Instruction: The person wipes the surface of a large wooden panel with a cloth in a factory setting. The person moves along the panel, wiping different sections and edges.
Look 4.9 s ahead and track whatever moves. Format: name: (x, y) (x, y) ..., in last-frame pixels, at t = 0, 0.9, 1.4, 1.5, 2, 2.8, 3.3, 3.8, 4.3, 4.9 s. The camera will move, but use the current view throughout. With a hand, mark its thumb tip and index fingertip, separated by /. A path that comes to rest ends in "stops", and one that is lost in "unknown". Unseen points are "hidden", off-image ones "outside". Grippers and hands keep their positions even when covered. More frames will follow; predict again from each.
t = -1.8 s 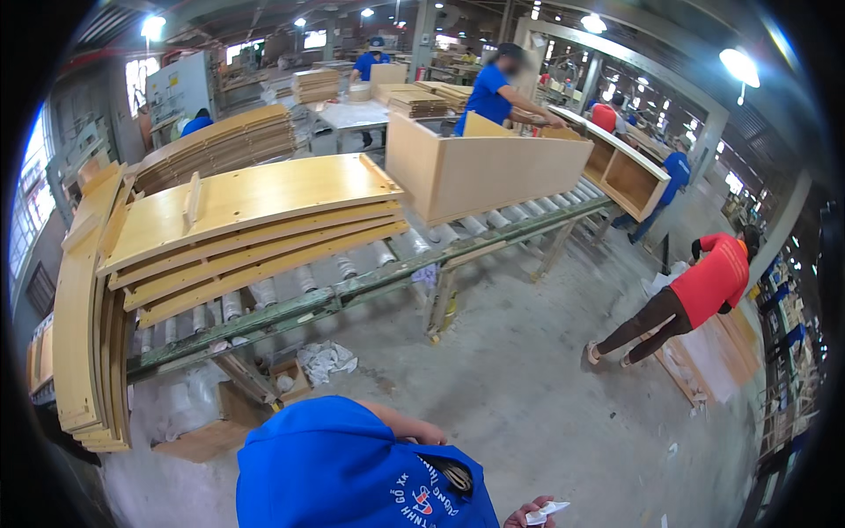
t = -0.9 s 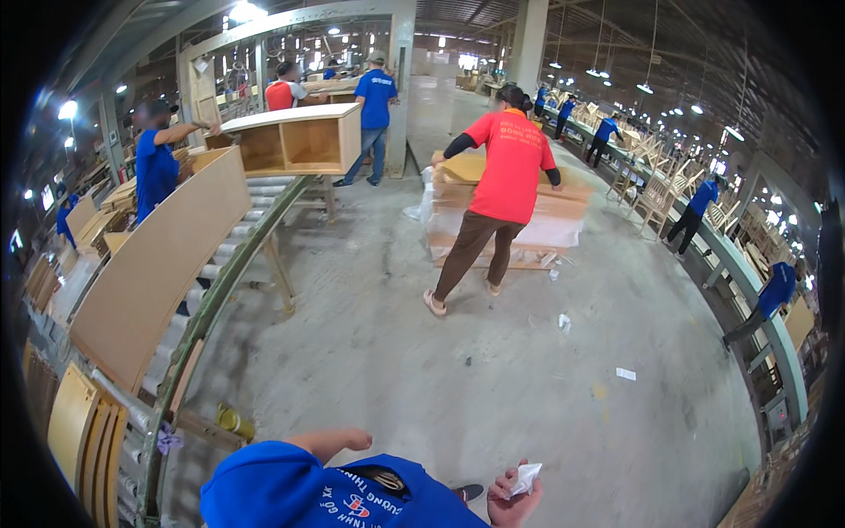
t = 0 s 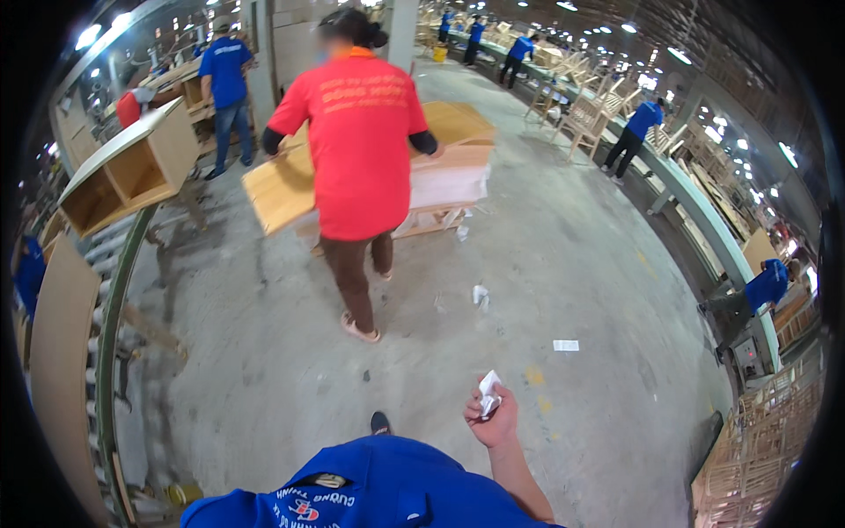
small white glue pouch: (488, 392) (564, 265) (552, 260) (552, 258) (500, 216) (340, 128) (296, 118) (287, 117) stops
left hand: (322, 442)/(321, 444) (411, 333)/(408, 340) (398, 359)/(396, 368) (395, 362)/(394, 370) (380, 368)/(381, 377) (307, 287)/(308, 299) (291, 247)/(291, 256) (285, 237)/(287, 245) stops
right hand: (498, 386)/(483, 380) (569, 260)/(558, 257) (557, 253)/(546, 253) (557, 252)/(546, 251) (505, 214)/(493, 214) (341, 123)/(334, 126) (295, 119)/(295, 117) (283, 113)/(287, 116) stops

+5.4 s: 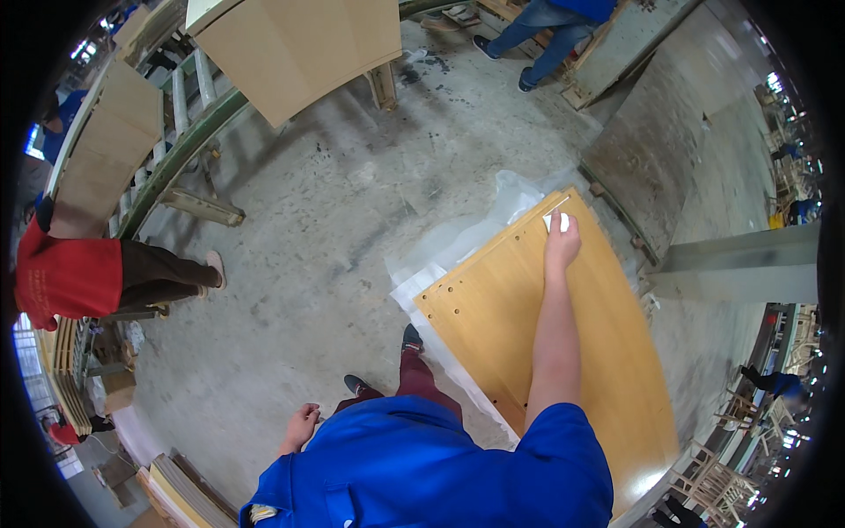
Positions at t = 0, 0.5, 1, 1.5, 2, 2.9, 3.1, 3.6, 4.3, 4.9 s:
small white glue pouch: (556, 222) (533, 242) (532, 243) (499, 265) (471, 285) (466, 292) (474, 302) (477, 303) (512, 352) (540, 387)
left hand: (317, 410)/(317, 407) (316, 412)/(316, 408) (318, 415)/(318, 411) (321, 413)/(323, 411) (323, 407)/(324, 404) (327, 404)/(330, 402) (330, 404)/(331, 402) (323, 403)/(326, 399) (334, 440)/(334, 436) (345, 454)/(344, 449)
right hand: (557, 209)/(561, 218) (533, 230)/(537, 237) (531, 230)/(535, 240) (495, 255)/(502, 259) (465, 277)/(475, 283) (459, 287)/(467, 290) (466, 296)/(473, 298) (468, 298)/(477, 299) (507, 345)/(514, 346) (535, 382)/(540, 381)

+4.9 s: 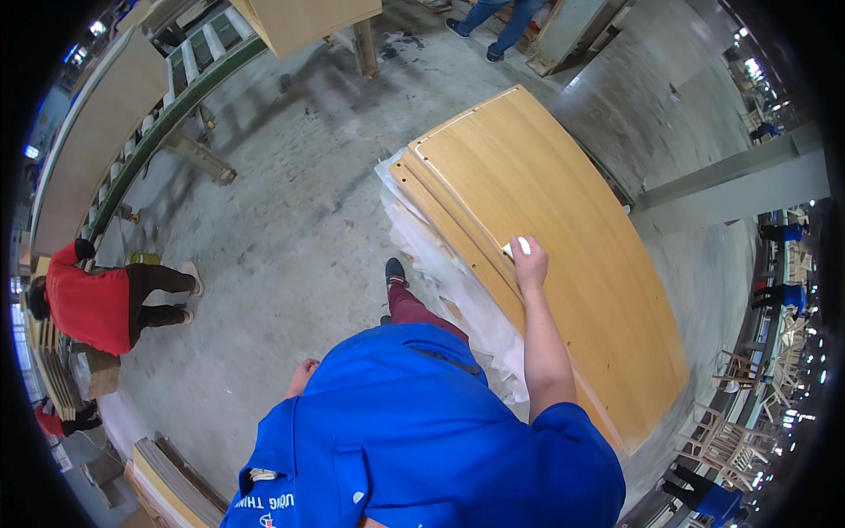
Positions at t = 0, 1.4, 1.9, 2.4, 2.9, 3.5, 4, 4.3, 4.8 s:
small white glue pouch: (519, 247) (570, 331) (574, 339) (581, 351) (604, 392) (608, 403) (616, 419) (624, 436) (626, 451)
left hand: (321, 362)/(320, 360) (376, 361)/(375, 358) (388, 385)/(385, 384) (390, 385)/(387, 381) (415, 392)/(410, 387) (434, 401)/(426, 397) (442, 397)/(434, 391) (452, 400)/(445, 394) (500, 343)/(508, 328)
right hand: (513, 237)/(519, 243) (568, 322)/(570, 327) (574, 333)/(574, 336) (580, 344)/(580, 347) (607, 385)/(606, 386) (610, 398)/(609, 400) (620, 413)/(619, 413) (629, 431)/(629, 432) (632, 445)/(630, 447)

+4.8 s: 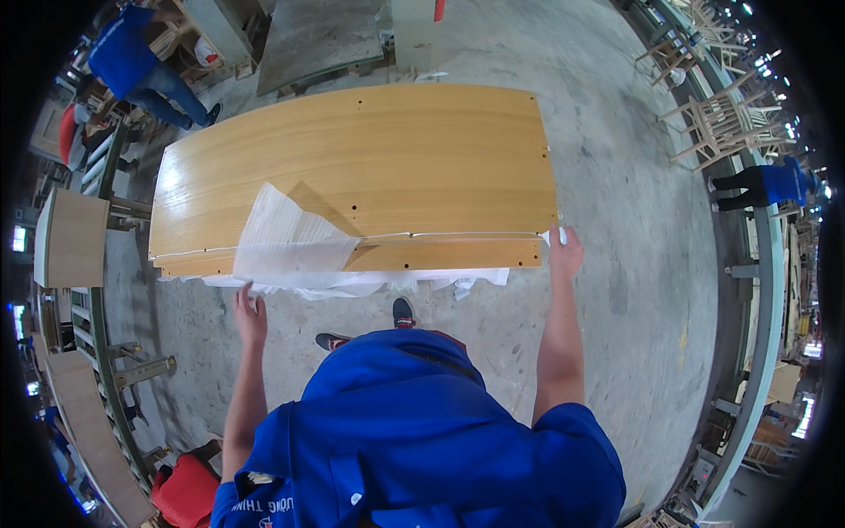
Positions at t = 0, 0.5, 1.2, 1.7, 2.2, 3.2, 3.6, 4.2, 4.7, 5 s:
small white glue pouch: (557, 236) (569, 237) (567, 260) (565, 293) (533, 278) (581, 270) (594, 168) (542, 96) stops
piece of white foam wrap: (291, 240) (311, 275) (316, 300) (301, 309) (255, 320) (311, 318) (315, 390) hidden hidden hidden
left hand: (260, 300)/(253, 286) (277, 233)/(272, 220) (286, 280)/(273, 294) (277, 300)/(284, 295) (255, 321)/(260, 309) (323, 325)/(319, 331) (322, 384)/(316, 392) (370, 381)/(372, 395) (381, 375)/(382, 388) (384, 376)/(384, 389)
right hand: (553, 224)/(560, 227) (564, 222)/(576, 224) (581, 254)/(568, 252) (576, 284)/(563, 286) (545, 269)/(532, 270) (590, 256)/(577, 262) (601, 158)/(592, 164) (539, 84)/(544, 88) (532, 87)/(539, 90) (532, 88)/(539, 91)

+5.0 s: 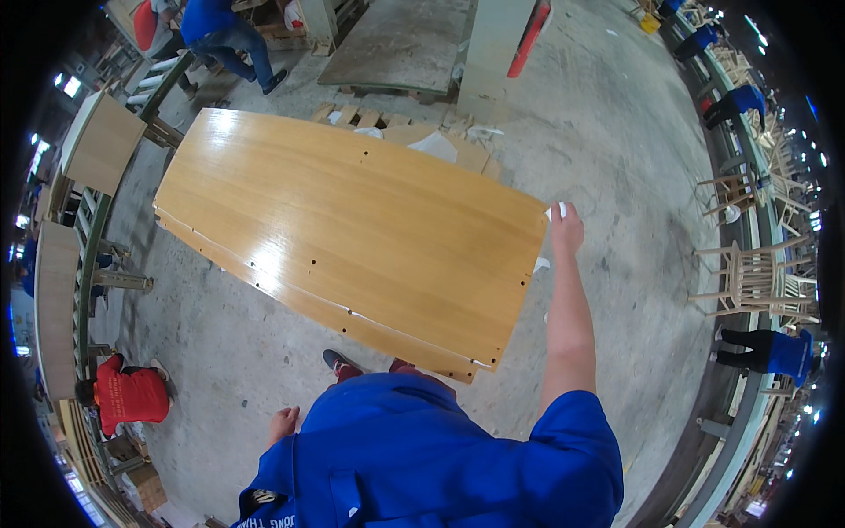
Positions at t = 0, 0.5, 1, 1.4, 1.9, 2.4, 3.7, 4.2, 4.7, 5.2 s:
small white glue pouch: (556, 211) (549, 250) (538, 279) (536, 281) (521, 330) (512, 356) (388, 170) (388, 155) (384, 159) (363, 205)
left hand: (298, 405)/(296, 414) (301, 397)/(299, 405) (305, 393)/(303, 401) (304, 399)/(302, 407) (288, 397)/(286, 402) (279, 407)/(277, 411) (237, 387)/(241, 394) (245, 389)/(250, 398) (244, 386)/(247, 395) (252, 385)/(255, 393)
right hand: (554, 202)/(563, 206) (547, 239)/(555, 244) (536, 271)/(546, 270) (532, 273)/(543, 275) (519, 322)/(527, 324) (510, 347)/(519, 348) (385, 160)/(397, 161) (381, 143)/(396, 147) (375, 148)/(391, 152) (353, 195)/(370, 198)

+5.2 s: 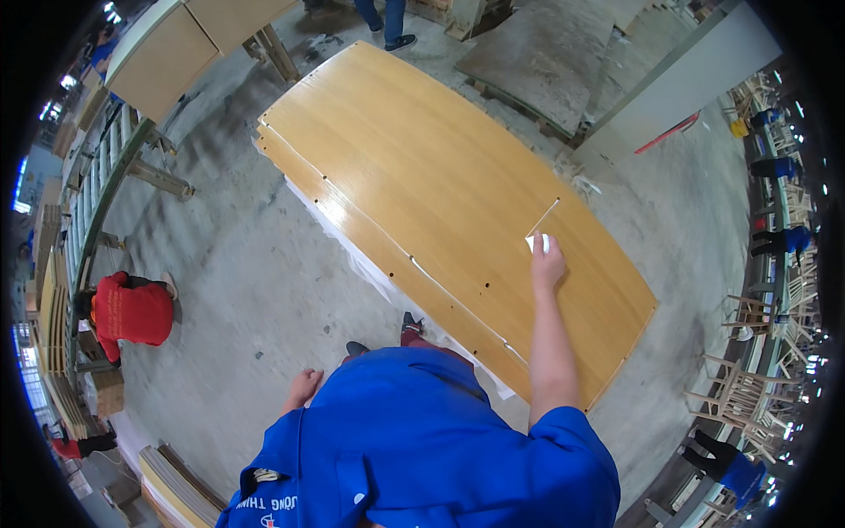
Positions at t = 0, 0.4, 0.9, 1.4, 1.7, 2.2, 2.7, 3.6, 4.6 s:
small white glue pouch: (539, 243) (508, 283) (503, 288) (497, 301) (494, 264) (215, 279) (152, 337) (97, 365) (67, 334)
piece of white foam wrap: hidden hidden hidden hidden (325, 373) (281, 405) (253, 445) hidden (106, 391)
left hand: (324, 367)/(319, 374) (327, 361)/(322, 366) (325, 360)/(320, 365) (329, 360)/(325, 363) (322, 357)/(318, 358) (283, 409)/(287, 406) (249, 448)/(257, 451) (203, 440)/(207, 442) (106, 396)/(108, 398)
right hand: (538, 232)/(543, 238) (504, 274)/(511, 278) (498, 279)/(505, 286) (489, 300)/(498, 301) (503, 245)/(491, 259) (213, 256)/(203, 279) (146, 319)/(145, 340) (92, 355)/(94, 369) (64, 325)/(64, 336)

